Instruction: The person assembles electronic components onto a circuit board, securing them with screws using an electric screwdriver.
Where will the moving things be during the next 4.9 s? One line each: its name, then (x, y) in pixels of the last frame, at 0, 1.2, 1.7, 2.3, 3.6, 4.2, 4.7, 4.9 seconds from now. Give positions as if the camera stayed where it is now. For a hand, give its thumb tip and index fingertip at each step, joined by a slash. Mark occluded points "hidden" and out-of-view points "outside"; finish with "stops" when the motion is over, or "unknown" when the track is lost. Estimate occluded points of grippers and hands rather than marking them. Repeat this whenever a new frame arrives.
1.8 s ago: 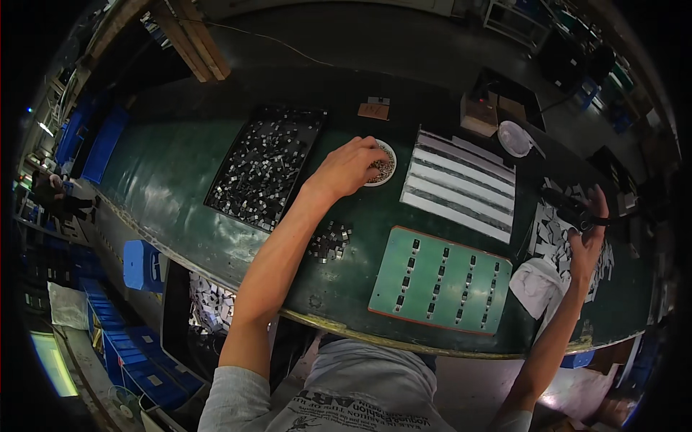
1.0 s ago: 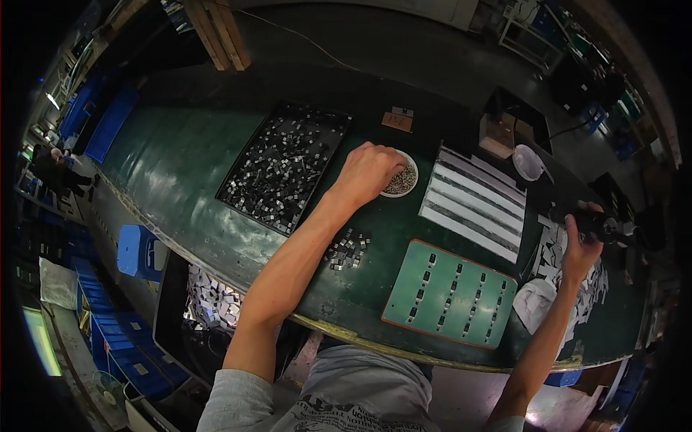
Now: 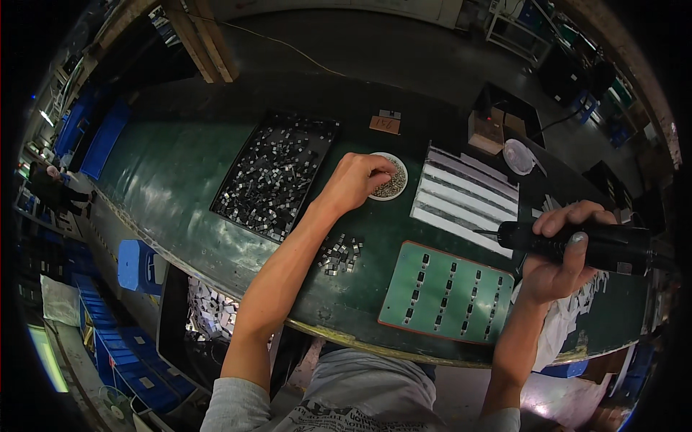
black electric screwdriver: (575, 244) (538, 247) (529, 246) (530, 246) (509, 226) (531, 242) stops
left hand: (386, 177)/(391, 168) (428, 255)/(438, 243) (425, 256)/(436, 245) (423, 257)/(435, 243) (422, 248)/(434, 227) (426, 252)/(438, 231) (424, 254)/(435, 234) (424, 254)/(434, 237)
right hand: (578, 239)/(602, 205) (540, 238)/(587, 197) (522, 240)/(573, 197) (526, 235)/(574, 194) (469, 224)/(512, 181) (528, 230)/(576, 186) stops

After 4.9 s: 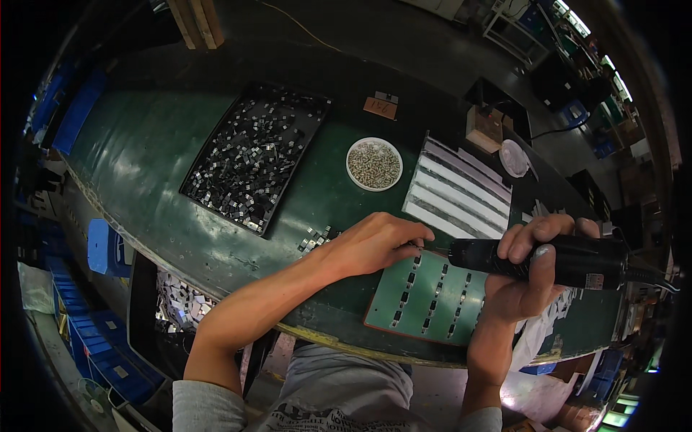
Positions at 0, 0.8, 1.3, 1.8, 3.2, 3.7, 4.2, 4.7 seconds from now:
black electric screwdriver: (543, 260) (516, 263) (514, 267) (534, 269) (510, 294) (501, 301) (512, 307) (537, 289)
left hand: (415, 253)/(427, 236) (415, 248)/(427, 228) (412, 255)/(438, 231) (414, 259)/(442, 233) (418, 257)/(425, 242) (416, 262)/(436, 243) (418, 265)/(442, 243) (419, 269)/(444, 247)
right hand: (544, 251)/(591, 210) (468, 258)/(515, 217) (470, 259)/(526, 219) (530, 265)/(585, 219) (476, 290)/(533, 242) (446, 305)/(507, 258) (474, 311)/(542, 260) (543, 288)/(593, 241)

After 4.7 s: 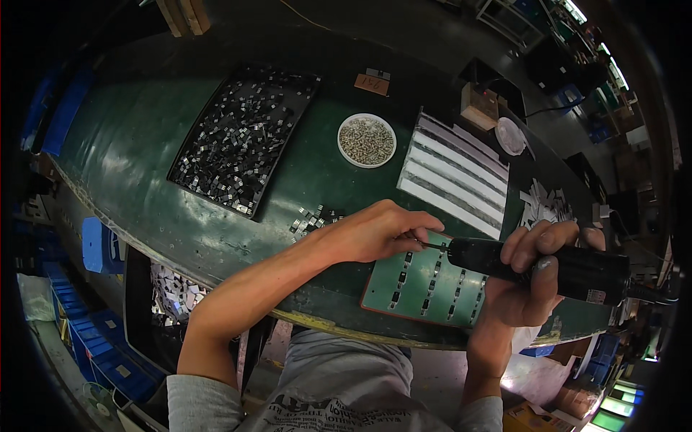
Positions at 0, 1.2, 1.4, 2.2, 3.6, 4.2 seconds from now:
black electric screwdriver: (543, 268) (549, 270) (549, 270) (548, 277) (511, 322) (545, 292)
left hand: (416, 248)/(442, 225) (417, 247)/(442, 224) (418, 249)/(438, 231) (416, 248)/(437, 228) (418, 263)/(414, 246) (417, 269)/(414, 252)
right hand: (549, 266)/(598, 219) (561, 272)/(608, 228) (559, 273)/(605, 227) (554, 282)/(606, 237) (468, 347)/(549, 282) (554, 306)/(605, 253)

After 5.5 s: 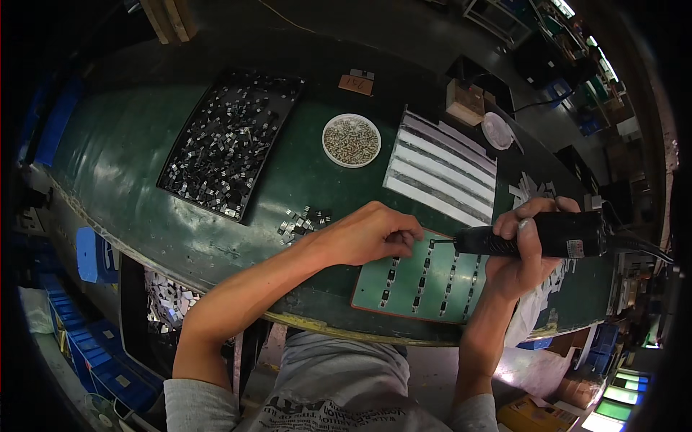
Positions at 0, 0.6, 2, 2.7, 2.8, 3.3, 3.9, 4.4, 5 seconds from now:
black electric screwdriver: (536, 237) (531, 221) (536, 257) (524, 254) (527, 256) (543, 283) (545, 288) (545, 284) (559, 288)
left hand: (406, 255)/(416, 238) (406, 253)/(432, 234) (405, 262)/(431, 235) (400, 257)/(426, 232) (399, 245)/(423, 220) (347, 147)/(349, 128) (355, 133)/(358, 127) (357, 132)/(359, 126) (432, 251)/(434, 240)
right hand: (522, 224)/(562, 191) (495, 212)/(534, 180) (523, 249)/(563, 214) (483, 244)/(535, 214) (474, 250)/(528, 220) (508, 279)/(565, 240) (520, 283)/(569, 249) (525, 275)/(570, 249) (567, 292)/(605, 263)

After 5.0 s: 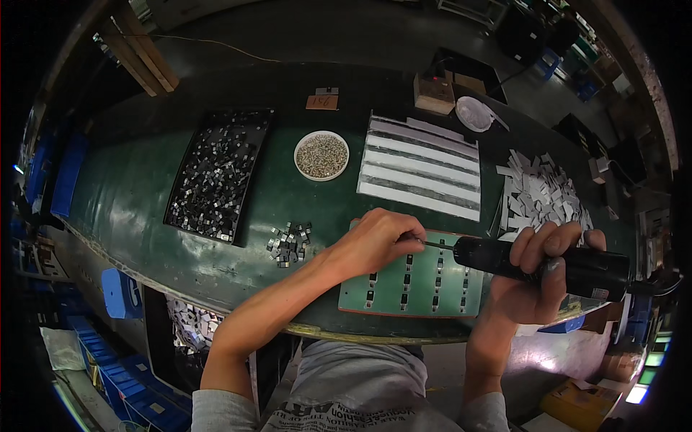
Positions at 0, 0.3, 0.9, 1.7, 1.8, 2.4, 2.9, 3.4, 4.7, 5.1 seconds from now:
black electric screwdriver: (546, 266) (541, 264) (539, 265) (533, 265) (532, 264) (540, 269) (510, 269) (497, 270) (528, 267) (510, 301)
left hand: (418, 248)/(419, 237) (420, 253)/(422, 240) (419, 257)/(422, 243) (415, 259)/(418, 246) (416, 259)/(419, 246) (410, 254)/(412, 242) (410, 244)/(407, 234) (410, 250)/(413, 239) (413, 262)/(428, 245) (410, 252)/(415, 245)
right hand: (554, 269)/(600, 226) (548, 268)/(593, 222) (549, 270)/(593, 223) (541, 270)/(586, 221) (541, 269)/(584, 221) (552, 272)/(592, 223) (482, 269)/(531, 217) (436, 273)/(493, 229) (544, 267)/(583, 221) (498, 305)/(545, 243)

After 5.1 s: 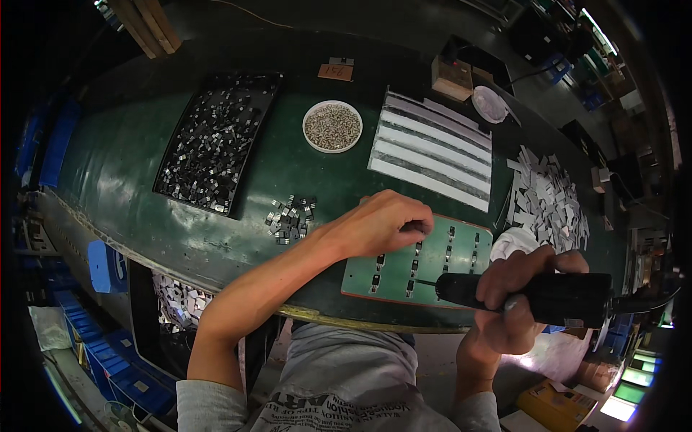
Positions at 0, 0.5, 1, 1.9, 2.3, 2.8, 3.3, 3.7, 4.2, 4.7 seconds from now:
black electric screwdriver: (530, 297) (511, 308) (519, 305) (546, 280) (556, 267) (553, 226) (546, 210) (561, 227) (562, 248) (564, 259)
left hand: (416, 237)/(423, 230) (417, 241)/(424, 235) (420, 248)/(430, 238) (419, 260)/(435, 243) (425, 251)/(446, 229) (423, 242)/(437, 224) (425, 246)/(438, 232) (426, 246)/(435, 232) (434, 247)/(445, 231) (434, 247)/(439, 240)
right hand: (519, 301)/(566, 243) (449, 311)/(520, 270) (465, 314)/(547, 261) (551, 279)/(597, 233) (563, 260)/(603, 225) (543, 207)/(579, 181) (525, 193)/(559, 166) (556, 212)/(588, 183) (575, 239)/(605, 202) (579, 257)/(609, 216)

